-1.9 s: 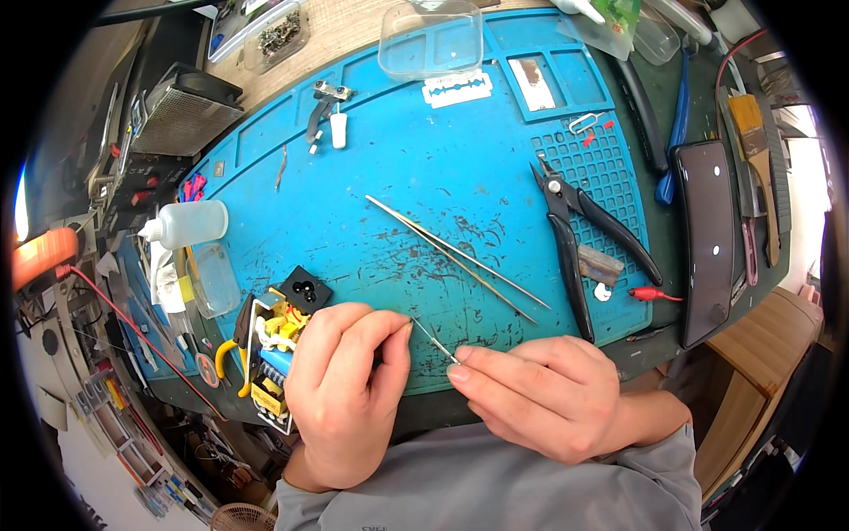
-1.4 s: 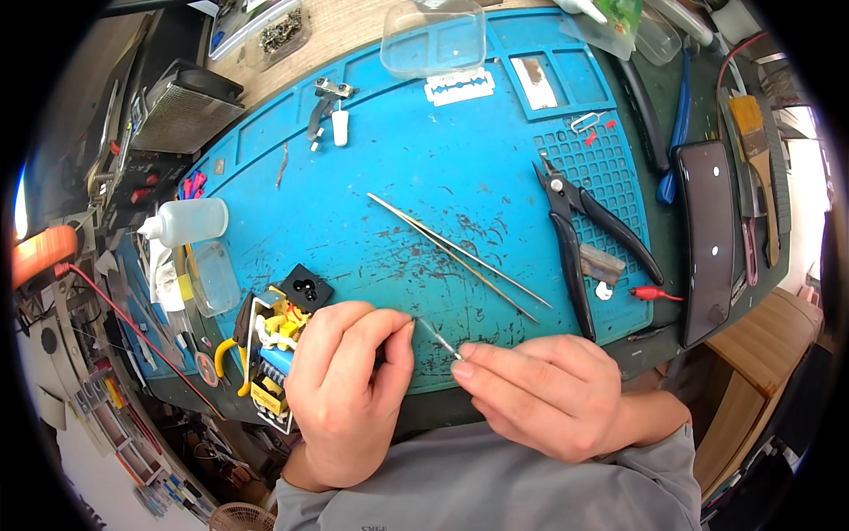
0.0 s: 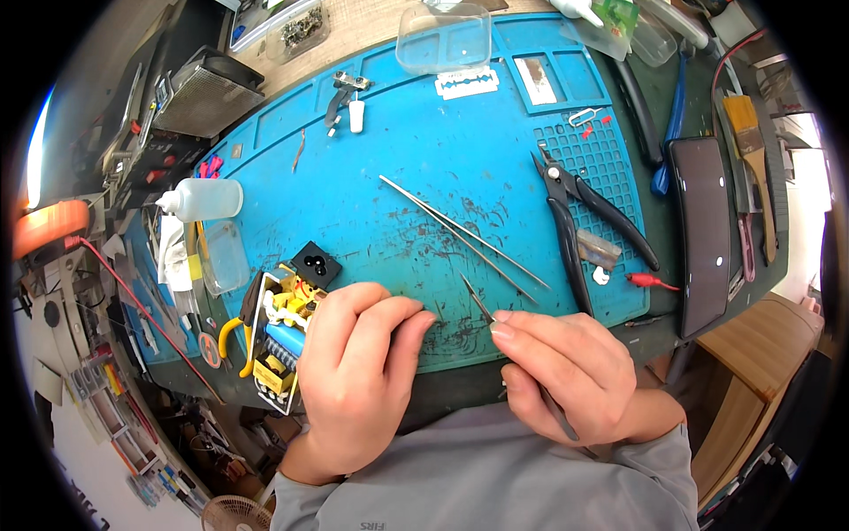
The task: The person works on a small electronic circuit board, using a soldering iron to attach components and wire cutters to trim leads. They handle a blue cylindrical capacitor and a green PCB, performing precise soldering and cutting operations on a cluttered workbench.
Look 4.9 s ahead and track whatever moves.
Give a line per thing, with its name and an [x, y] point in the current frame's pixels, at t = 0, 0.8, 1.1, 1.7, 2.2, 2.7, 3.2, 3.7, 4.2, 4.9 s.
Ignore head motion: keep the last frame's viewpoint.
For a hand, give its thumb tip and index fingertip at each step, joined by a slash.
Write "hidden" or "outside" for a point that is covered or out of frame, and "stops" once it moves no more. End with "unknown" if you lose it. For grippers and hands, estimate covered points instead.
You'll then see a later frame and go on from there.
metal scalpel: [515, 353] [488, 370] [490, 369] [486, 370] [501, 368] [500, 368] [500, 367] [487, 371] [496, 369] [543, 306]
left hand: [413, 322]/[407, 306] [424, 345]/[414, 308] [435, 348]/[413, 310] [425, 344]/[414, 307] [418, 329]/[410, 306] [415, 323]/[404, 311] [406, 337]/[401, 322] [412, 343]/[412, 320] [415, 343]/[412, 320] [419, 326]/[410, 311]
right hand: [512, 359]/[502, 327] [497, 378]/[480, 363] [499, 374]/[481, 358] [498, 374]/[479, 359] [508, 369]/[489, 355] unknown

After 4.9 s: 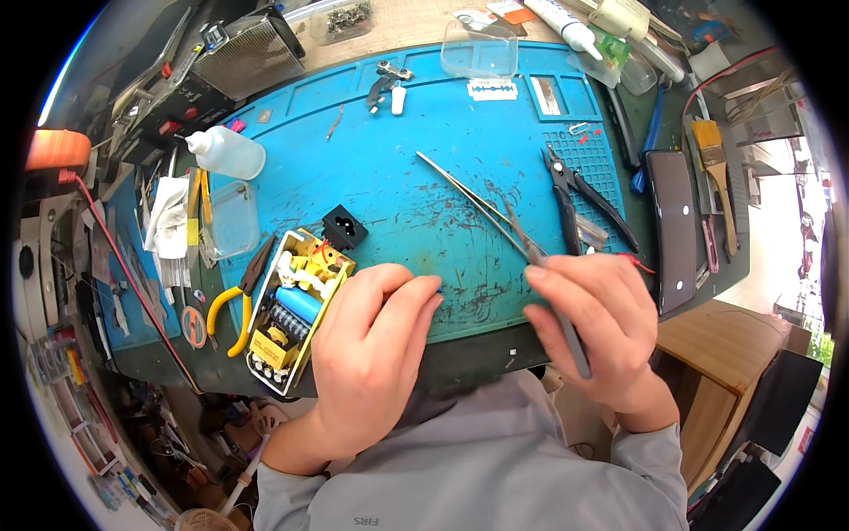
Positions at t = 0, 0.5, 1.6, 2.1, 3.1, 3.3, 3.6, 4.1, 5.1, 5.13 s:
metal scalpel: [547, 279] [544, 232] [549, 238] stops
left hand: [427, 303]/[425, 283] [434, 300]/[436, 285] [188, 373]/[154, 373] [191, 352]/[144, 364] [168, 344]/[133, 347] [167, 342]/[133, 345] [166, 338]/[132, 341] [165, 334]/[132, 330] [157, 352]/[139, 344] [158, 354]/[142, 344]
right hand: [540, 299]/[540, 263] [551, 255]/[534, 216] [735, 146]/[732, 115] [654, 234]/[702, 192] [641, 331]/[681, 269] [637, 341]/[668, 282] [635, 341]/[663, 282] [654, 339]/[685, 274] [728, 249]/[728, 239] [732, 251]/[731, 240]

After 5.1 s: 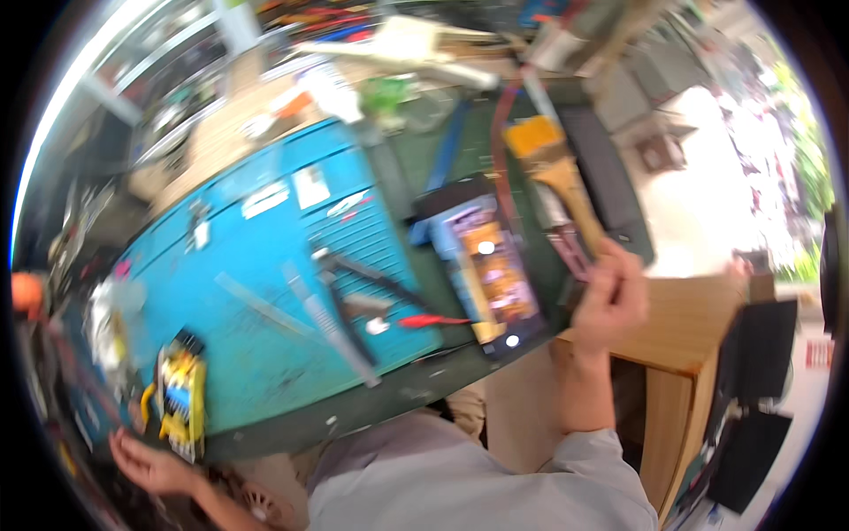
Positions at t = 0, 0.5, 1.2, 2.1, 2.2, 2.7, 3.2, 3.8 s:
yellow power supply circuit board: [182, 398] [182, 398] [182, 398] [211, 418] [231, 416] [226, 394] stops
left hand: [122, 441]/[110, 433] [138, 460]/[127, 427] [147, 452]/[136, 426] [247, 435]/[176, 386] [255, 436]/[189, 380] [222, 419]/[181, 353] [176, 436]/[136, 375] [170, 440]/[140, 382]
right hand: [604, 253]/[600, 241] [305, 380]/[289, 373] [304, 341]/[308, 335] [329, 383]/[313, 378] [320, 406]/[312, 400] [326, 413]/[313, 412] stops

